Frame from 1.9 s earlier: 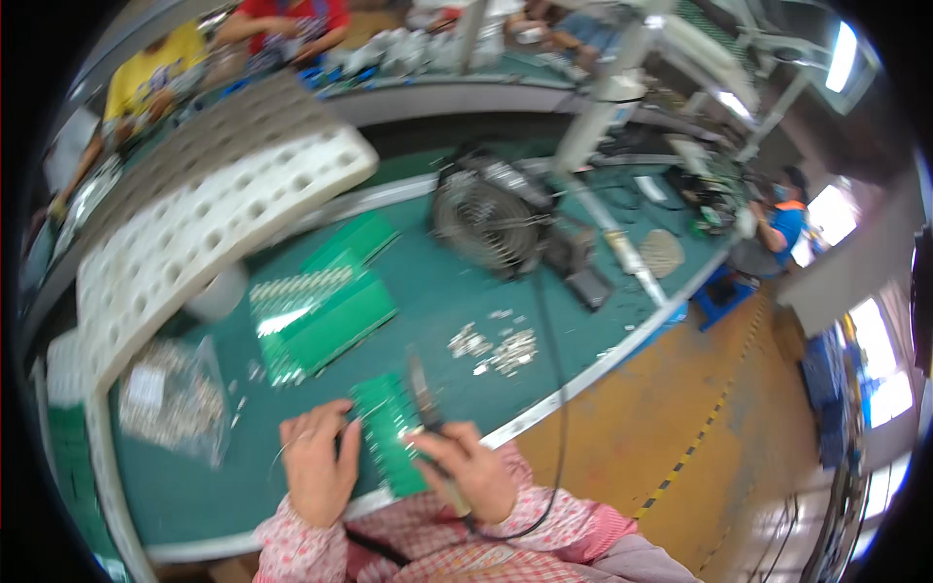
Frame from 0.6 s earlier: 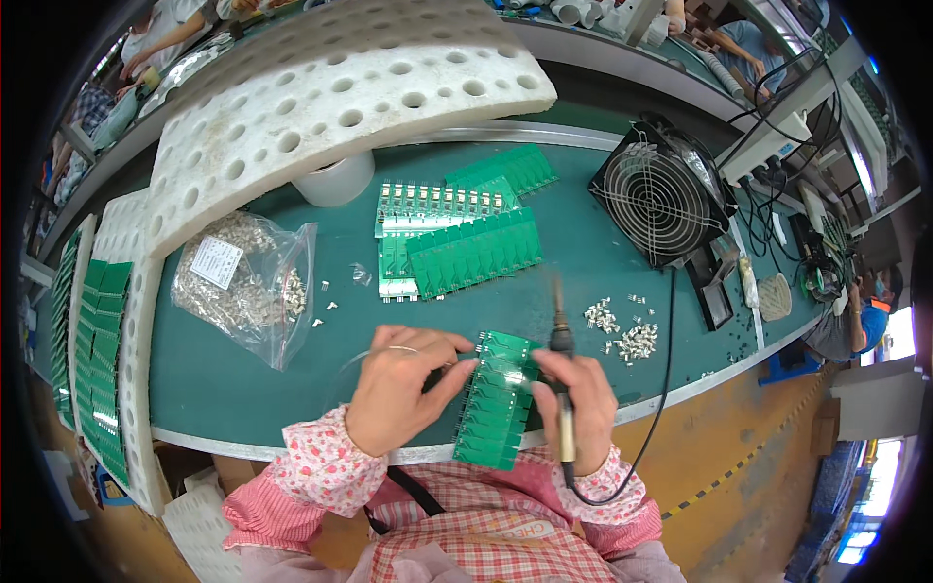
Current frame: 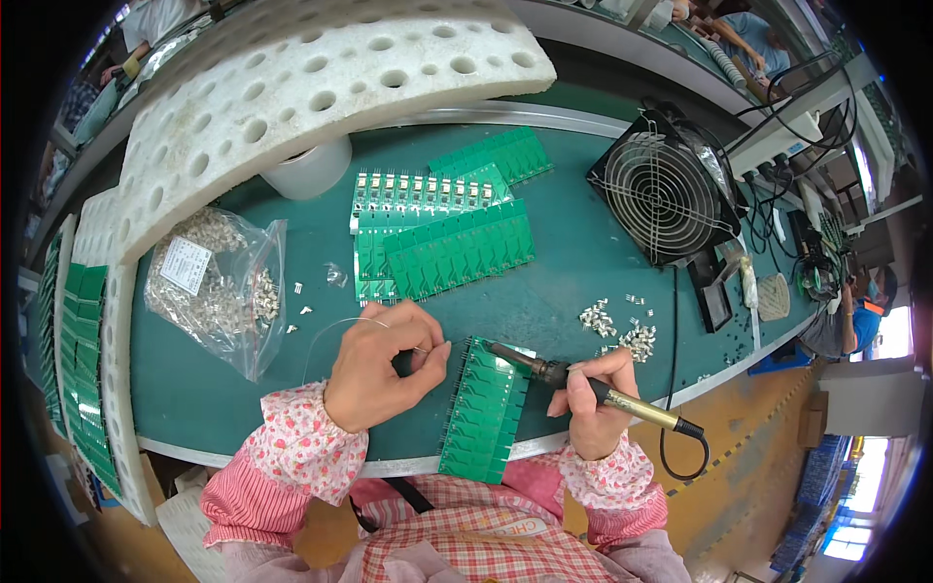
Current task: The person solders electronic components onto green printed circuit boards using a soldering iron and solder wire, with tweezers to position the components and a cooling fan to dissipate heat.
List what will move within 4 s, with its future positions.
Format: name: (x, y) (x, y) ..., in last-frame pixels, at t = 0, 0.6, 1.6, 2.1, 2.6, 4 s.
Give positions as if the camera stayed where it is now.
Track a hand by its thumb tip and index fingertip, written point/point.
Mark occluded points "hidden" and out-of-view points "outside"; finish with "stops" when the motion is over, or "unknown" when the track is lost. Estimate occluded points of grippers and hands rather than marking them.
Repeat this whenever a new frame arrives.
soldering iron: (586, 383) (582, 385) (581, 385) (578, 388) (601, 399) (580, 402)
left hand: (437, 354)/(417, 367) (446, 362)/(422, 374) (449, 358)/(425, 372) (456, 355)/(435, 365) (447, 363)/(423, 374) (459, 368)/(433, 375)
right hand: (566, 372)/(582, 370) (563, 375)/(579, 370) (566, 375)/(577, 370) (558, 377)/(570, 372) (597, 389)/(599, 382) (571, 392)/(578, 384)

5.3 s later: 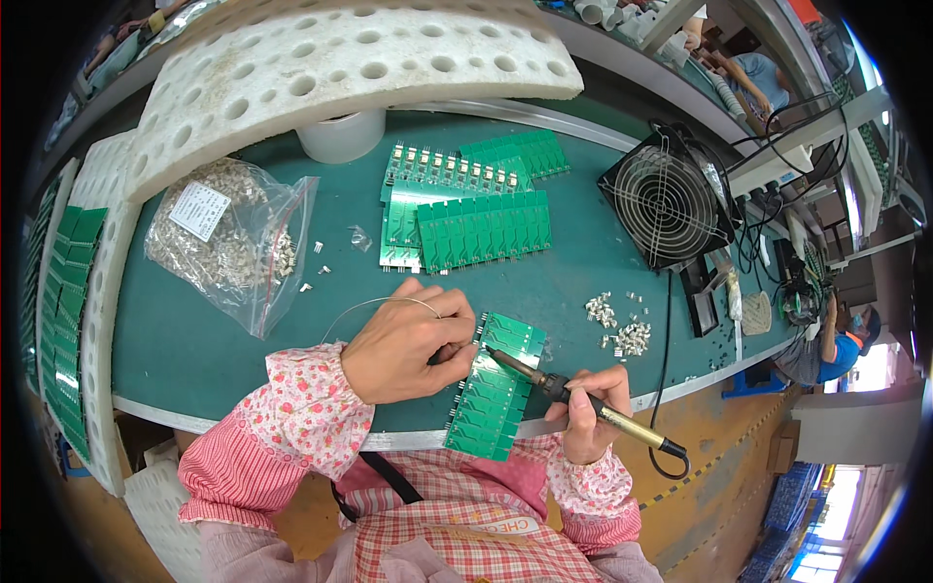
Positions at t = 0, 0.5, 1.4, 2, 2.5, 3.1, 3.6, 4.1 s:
thin solder wire: (383, 299) (385, 303) (388, 304) (373, 298) (382, 313) stops
left hand: (466, 354)/(453, 352) (468, 355)/(457, 350) (471, 353)/(455, 350) (448, 356)/(433, 353) (458, 369)/(451, 363) (462, 367)/(452, 361) stops
right hand: (573, 390)/(579, 383) (567, 387)/(573, 385) (568, 386)/(575, 382) (592, 384)/(592, 379) (576, 392)/(577, 391) (568, 390)/(573, 390) stops

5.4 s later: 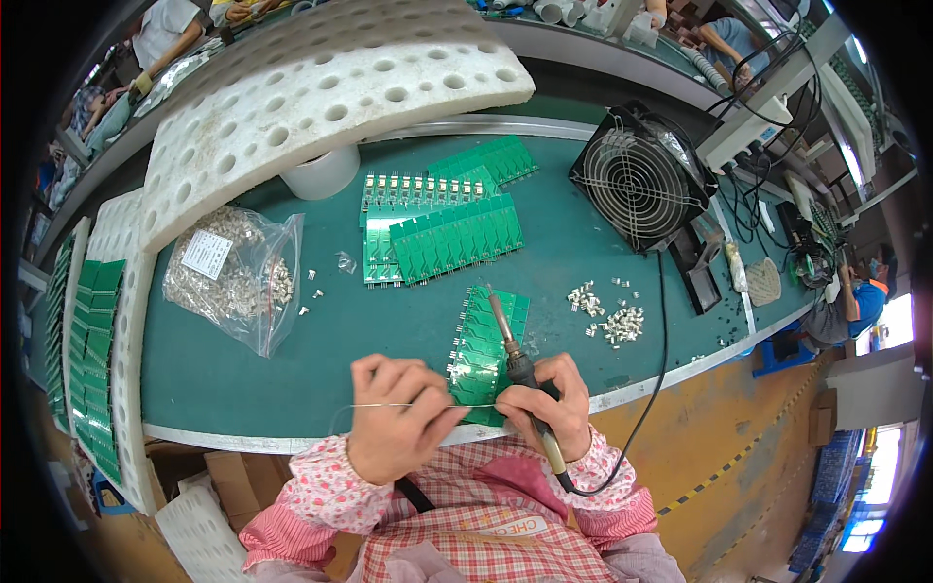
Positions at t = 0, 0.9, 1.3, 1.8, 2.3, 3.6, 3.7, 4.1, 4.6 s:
soldering iron: (526, 385) (567, 389) (567, 388) (564, 392) (559, 397) (572, 389) (568, 389) (563, 390) (570, 399)
thin solder wire: (382, 405) (352, 296) (358, 298) stops
left hand: (456, 413)/(444, 406) (432, 345)/(410, 342) (435, 348)/(411, 345) (434, 348)/(414, 346) (433, 346)/(416, 346) (437, 341)/(417, 339) (441, 344)/(421, 342) (442, 346)/(425, 346) (440, 352)/(418, 350)
right hand: (497, 410)/(500, 396) (557, 380)/(566, 375) (553, 378)/(566, 375) (547, 384)/(560, 378) (542, 388)/(553, 384) (562, 380)/(570, 373) (556, 381)/(563, 374) (550, 382)/(558, 375) (564, 387)/(569, 384)

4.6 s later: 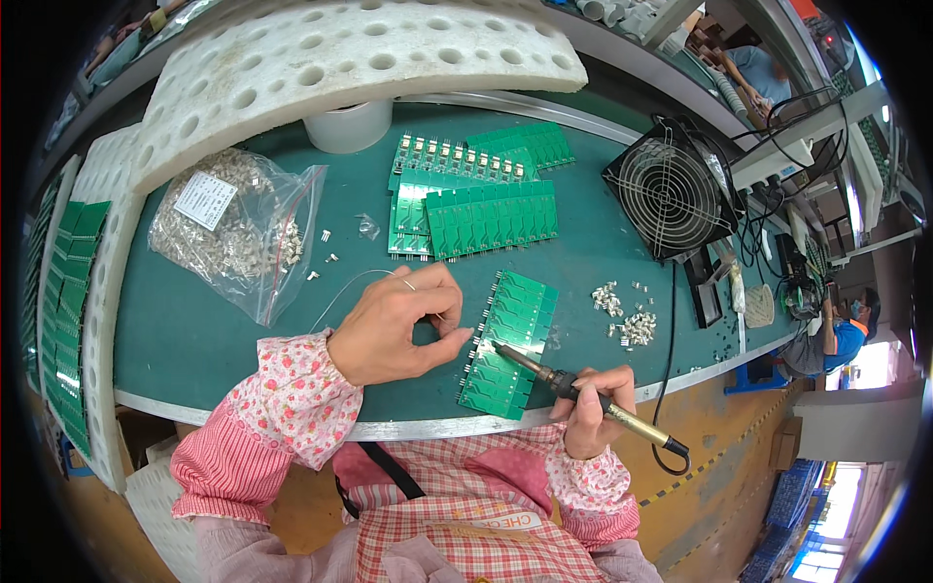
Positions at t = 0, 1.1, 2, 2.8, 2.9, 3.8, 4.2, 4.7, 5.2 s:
soldering iron: (588, 396) (581, 399) (579, 396) (576, 399) (576, 399) (591, 397) (580, 408) (575, 409) (573, 409)
left hand: (462, 336)/(439, 332) (463, 340)/(441, 334) (461, 341)/(437, 339) (463, 343)/(439, 341) (462, 342)/(441, 340) (463, 340)/(441, 334) (462, 349)/(439, 345) (463, 356)/(446, 350) (462, 354)/(448, 347)
right hand: (584, 384)/(587, 382) (571, 385)/(575, 385) (571, 385)/(574, 382) (566, 385)/(571, 385) (565, 386)/(569, 386) (585, 387)/(587, 384) (575, 399)/(579, 396) (566, 399)/(570, 396) (564, 399)/(569, 400)

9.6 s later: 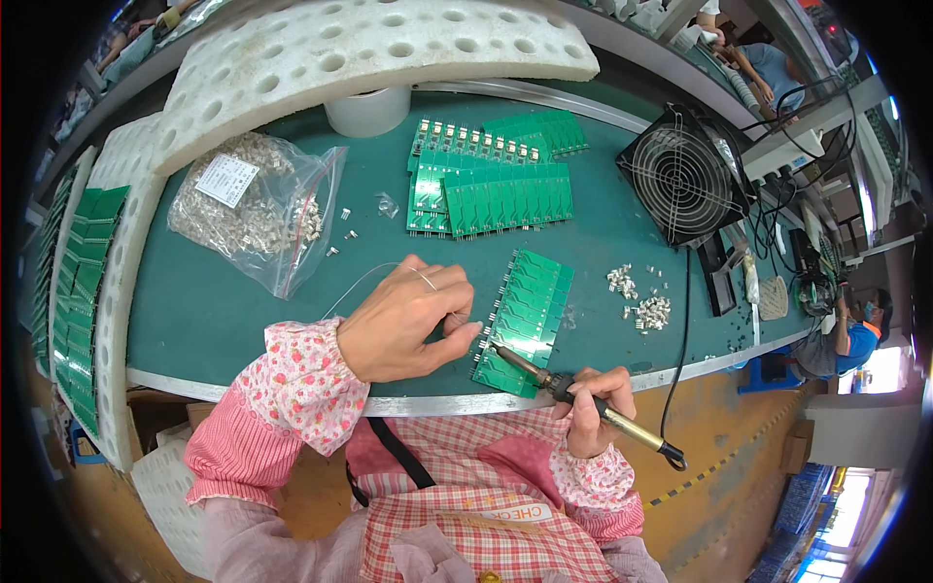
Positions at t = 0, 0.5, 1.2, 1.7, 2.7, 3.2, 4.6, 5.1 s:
soldering iron: (586, 399) (592, 393) (589, 395) (586, 406) (577, 417) (583, 407) (588, 413) (581, 426)
thin solder wire: (397, 264) (375, 294) (373, 294) (369, 308) (373, 314) (373, 311) (370, 308) (375, 316)
left hand: (469, 337)/(448, 330) (465, 348)/(453, 346) (461, 346)/(451, 344) (462, 362)/(445, 359) (464, 365)/(453, 359) (463, 362)/(451, 358) (464, 356)/(449, 351) (459, 370)/(449, 364)
right hand: (576, 389)/(580, 387) (592, 382)/(591, 381) (581, 383)/(583, 383) (583, 395)/(585, 392) (567, 408)/(573, 405) (583, 397)/(586, 394) (586, 404)/(587, 400) (573, 417)/(575, 411)

